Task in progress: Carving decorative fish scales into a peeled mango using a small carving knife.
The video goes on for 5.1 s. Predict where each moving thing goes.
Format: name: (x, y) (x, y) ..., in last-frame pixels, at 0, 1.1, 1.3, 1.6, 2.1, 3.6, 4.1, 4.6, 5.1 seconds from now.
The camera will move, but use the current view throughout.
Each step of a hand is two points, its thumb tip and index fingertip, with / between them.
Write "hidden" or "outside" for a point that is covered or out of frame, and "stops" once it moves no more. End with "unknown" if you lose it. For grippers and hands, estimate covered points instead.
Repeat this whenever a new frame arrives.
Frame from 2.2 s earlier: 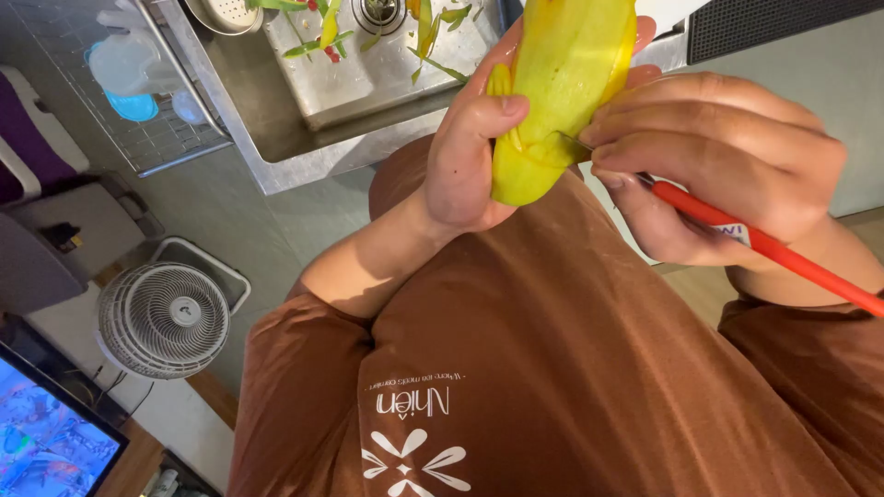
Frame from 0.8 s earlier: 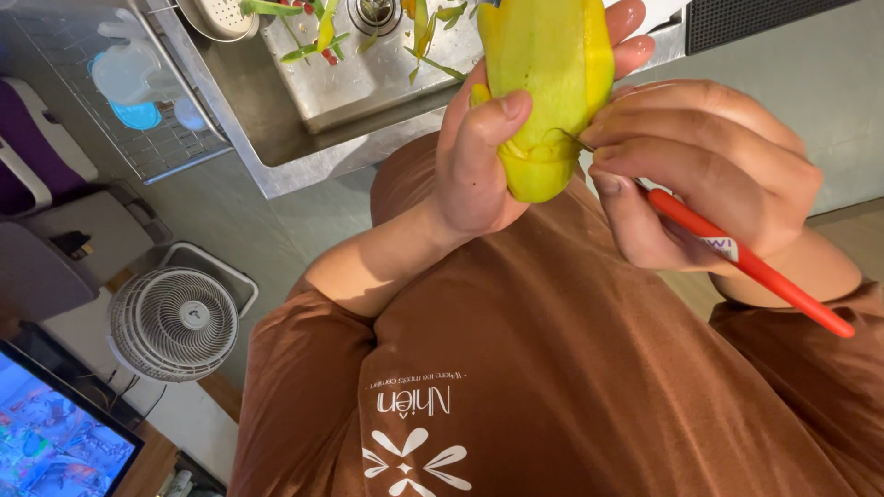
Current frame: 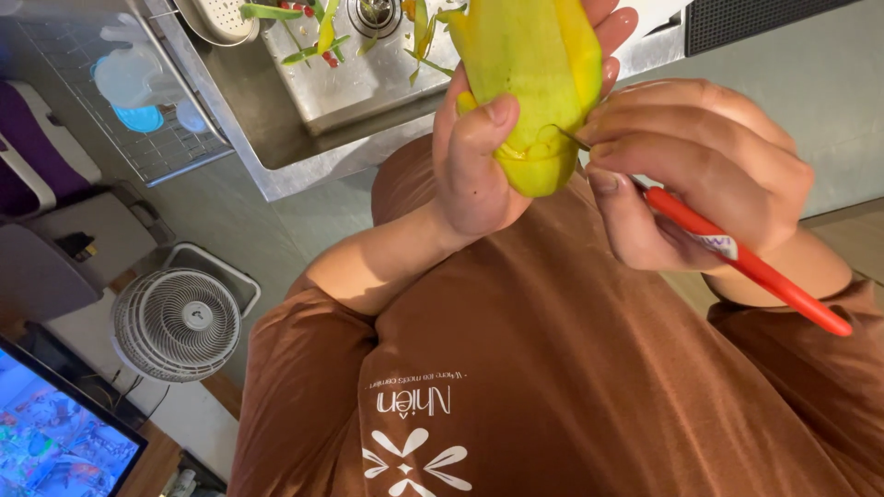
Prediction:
peeled yellow-green carved mango: (530, 62) (548, 78) (555, 96) (553, 108) (554, 115) (554, 128) (557, 126) (555, 116) (552, 108)
red-handled carving knife: (700, 229) (796, 157) (760, 155) (743, 155) (738, 161) (706, 170) (700, 186) (705, 196) (718, 190)
left hand: (506, 102)/(558, 22) (524, 39)/(599, 51) (538, 61)/(597, 88) (548, 71)/(606, 95) (548, 82)/(607, 107) (546, 97)/(596, 126) (545, 98)/(589, 125) (536, 86)/(586, 102) (533, 77)/(584, 94)
right hand: (599, 141)/(608, 144) (676, 169)/(680, 164) (643, 173)/(641, 175) (633, 176)/(624, 176) (673, 183)/(625, 175) (628, 181)/(592, 190) (620, 178)/(574, 196) (583, 195)/(572, 190) (581, 172)/(586, 175)

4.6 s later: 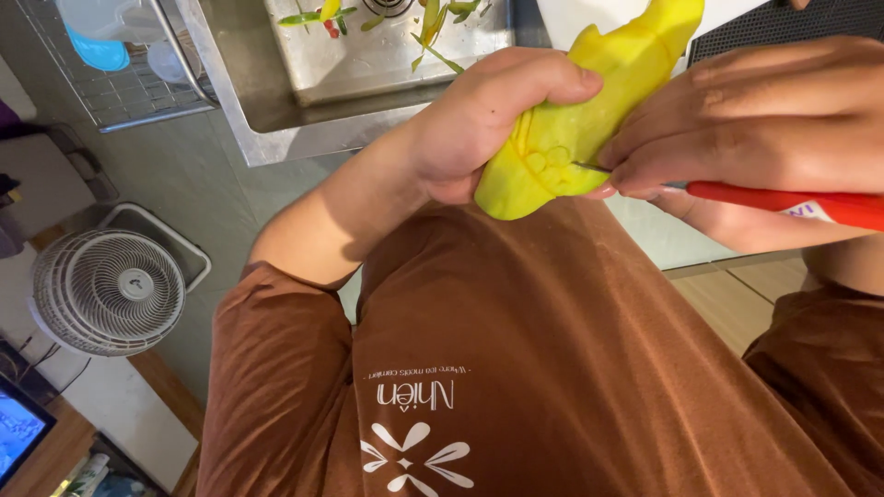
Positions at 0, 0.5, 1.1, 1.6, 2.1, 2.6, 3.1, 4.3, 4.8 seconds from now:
peeled yellow-green carved mango: (591, 110) (590, 101) (587, 86) (589, 78) (593, 60) (586, 54) (582, 45) (569, 35) (541, 23)
red-handled carving knife: (760, 199) (764, 196) (765, 200) (778, 196) (770, 203) (765, 217) (767, 213) (781, 205) (735, 82)
left hand: (581, 76)/(623, 101) (578, 66)/(622, 93) (566, 58)/(612, 69) (566, 44)/(635, 45) (593, 65)/(632, 45) (584, 52)/(623, 32) (577, 47)/(621, 24) (559, 33)/(597, 21) (503, 13)/outside
right hand: (626, 188)/(623, 180) (620, 166)/(632, 168) (633, 170)/(642, 158) (650, 155)/(656, 139) (655, 142)/(658, 141) (662, 149)/(661, 136) (662, 131)/(665, 133) (667, 123)/(690, 122) (731, 60)/(712, 49)

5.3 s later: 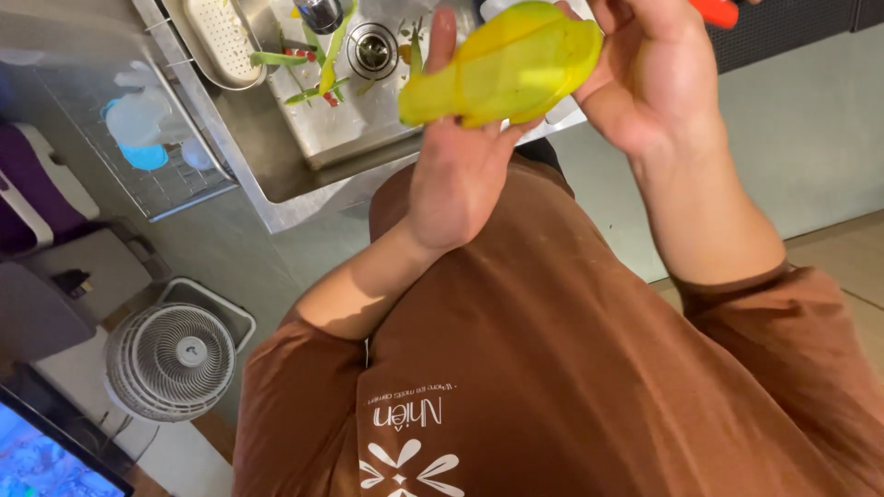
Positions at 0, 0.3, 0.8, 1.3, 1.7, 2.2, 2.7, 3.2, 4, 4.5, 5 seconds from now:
peeled yellow-green carved mango: (508, 66) (509, 95) (514, 94) (515, 99) (506, 103) (502, 101) (509, 103) (505, 105) (514, 114) stops
red-handled carving knife: (702, 6) (734, 4) outside (647, 214) (630, 213) (624, 211) (624, 212) (619, 211) (639, 207) (650, 208) (661, 210)
left hand: (446, 151)/(445, 44) (426, 105)/(504, 94) (521, 133)/(531, 65) (537, 148)/(532, 60) (531, 152)/(516, 63) (527, 149)/(506, 58) (529, 148)/(520, 71) (521, 145)/(518, 70) (518, 154)/(543, 94) (508, 147)/(522, 87) (505, 149)/(513, 75)
right hand: outside/(628, 12) outside outside/(634, 27) (584, 149)/(604, 139) (571, 141)/(585, 139) (567, 140)/(579, 138) (566, 134)/(575, 138) (561, 133)/(565, 136) (567, 139)/(560, 135) (567, 139)/(562, 138) (577, 149)/(567, 141)

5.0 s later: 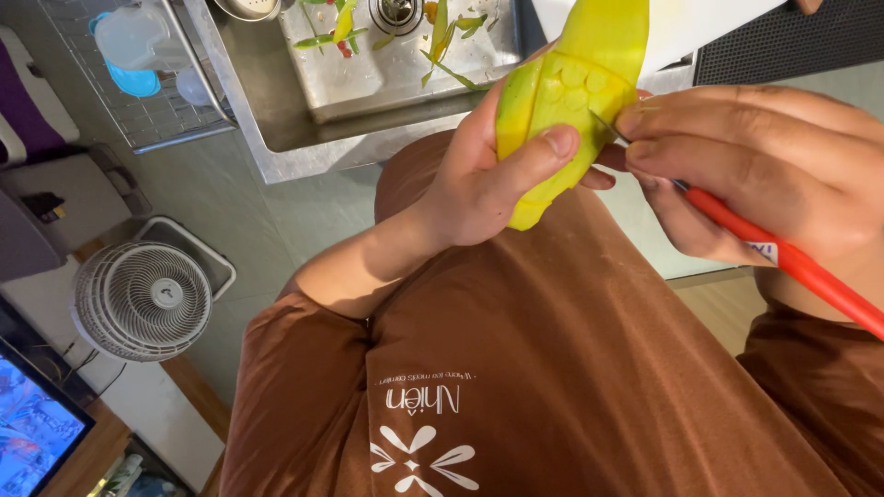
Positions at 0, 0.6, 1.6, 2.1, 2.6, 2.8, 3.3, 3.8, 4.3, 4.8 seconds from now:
peeled yellow-green carved mango: (570, 102) (573, 104) (570, 121) (569, 132) (569, 141) (568, 149) (567, 166) (564, 181) (530, 60) (523, 37)
red-handled carving knife: (735, 225) (744, 223) (772, 226) (780, 230) (788, 230) (789, 227) (805, 229) (815, 247) (788, 70) (665, 96)
left hand: (560, 135)/(577, 52) (560, 135)/(579, 56) (558, 143)/(593, 77) (556, 162)/(591, 91) (556, 165)/(597, 100) (554, 172)/(598, 103) (558, 186)/(605, 145) (556, 199)/(609, 178) (509, 64)/(561, 22) (555, 54)/outside
right hand: (647, 145)/(642, 136) (639, 149)/(644, 144) (654, 173)/(648, 168) (691, 211)/(653, 183) (706, 201)/(663, 189) (698, 209)/(658, 197) (709, 198)/(664, 200) (725, 224)/(665, 220) (773, 64)/(759, 53) (658, 71)/(652, 65)

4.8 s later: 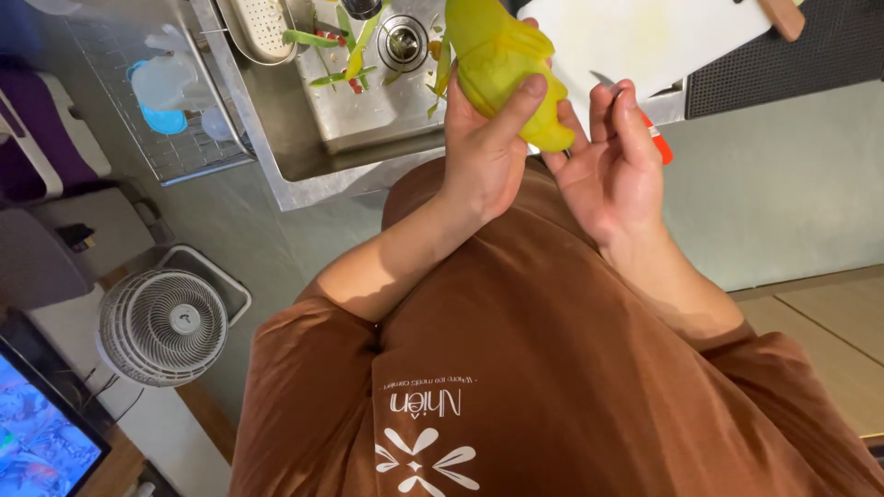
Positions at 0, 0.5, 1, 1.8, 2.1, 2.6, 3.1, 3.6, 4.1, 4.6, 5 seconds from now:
peeled yellow-green carved mango: (503, 69) (525, 107) (555, 125) (580, 121) (578, 122) (575, 123) (573, 118) (575, 121) (572, 120) (568, 113) (565, 115)
red-handled carving knife: (638, 117) (698, 73) (758, 25) (730, 172) (721, 165) (717, 153) (699, 145) (703, 145) (699, 148) (689, 146) (678, 154)
left hand: (533, 83)/(508, 33) (482, 88)/(492, 52) (476, 143)/(546, 104) (519, 214)/(582, 77) (521, 207)/(592, 69) (518, 201)/(596, 74) (523, 183)/(592, 70) (517, 186)/(597, 78) (512, 180)/(591, 75) (523, 171)/(578, 61) (536, 190)/(579, 75)
right hand: (630, 95)/(624, 90) (685, 41)/(670, 28) outside (637, 158)/(649, 161) (621, 157)/(636, 160) (620, 151)/(635, 155) (609, 161)/(616, 129) (630, 142)/(649, 139) (623, 147)/(642, 151) (624, 143)/(635, 141) (616, 143)/(626, 145)

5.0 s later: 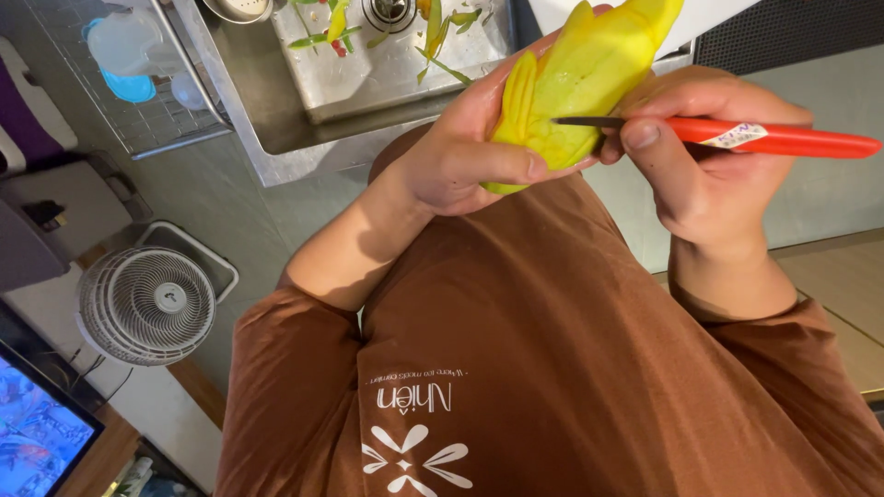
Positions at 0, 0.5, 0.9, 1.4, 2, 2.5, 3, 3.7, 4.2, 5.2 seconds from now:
peeled yellow-green carved mango: (577, 86) (565, 85) (567, 79) (578, 79) (582, 77) (580, 74) (584, 73) (577, 66) (576, 61) (554, 55)
red-handled carving knife: (704, 131) (695, 128) (694, 135) (709, 137) (720, 139) (710, 140) (722, 143) (702, 141) (709, 141) (686, 192)
left hand: (543, 172)/(594, 38) (525, 171)/(583, 70) (527, 165)/(589, 44) (539, 164)/(594, 46) (542, 163)/(602, 45) (541, 151)/(600, 42) (540, 157)/(612, 59) (537, 133)/(605, 44) (538, 129)/(601, 38) (542, 127)/(564, 3)
right hand: (634, 118)/(645, 121) (642, 116)/(641, 123) (637, 122)/(636, 129) (650, 122)/(651, 123) (663, 129)/(663, 132) (649, 131)/(644, 140) (675, 136)/(672, 120) (656, 132)/(640, 135) (670, 130)/(662, 116) (631, 149)/(654, 145)

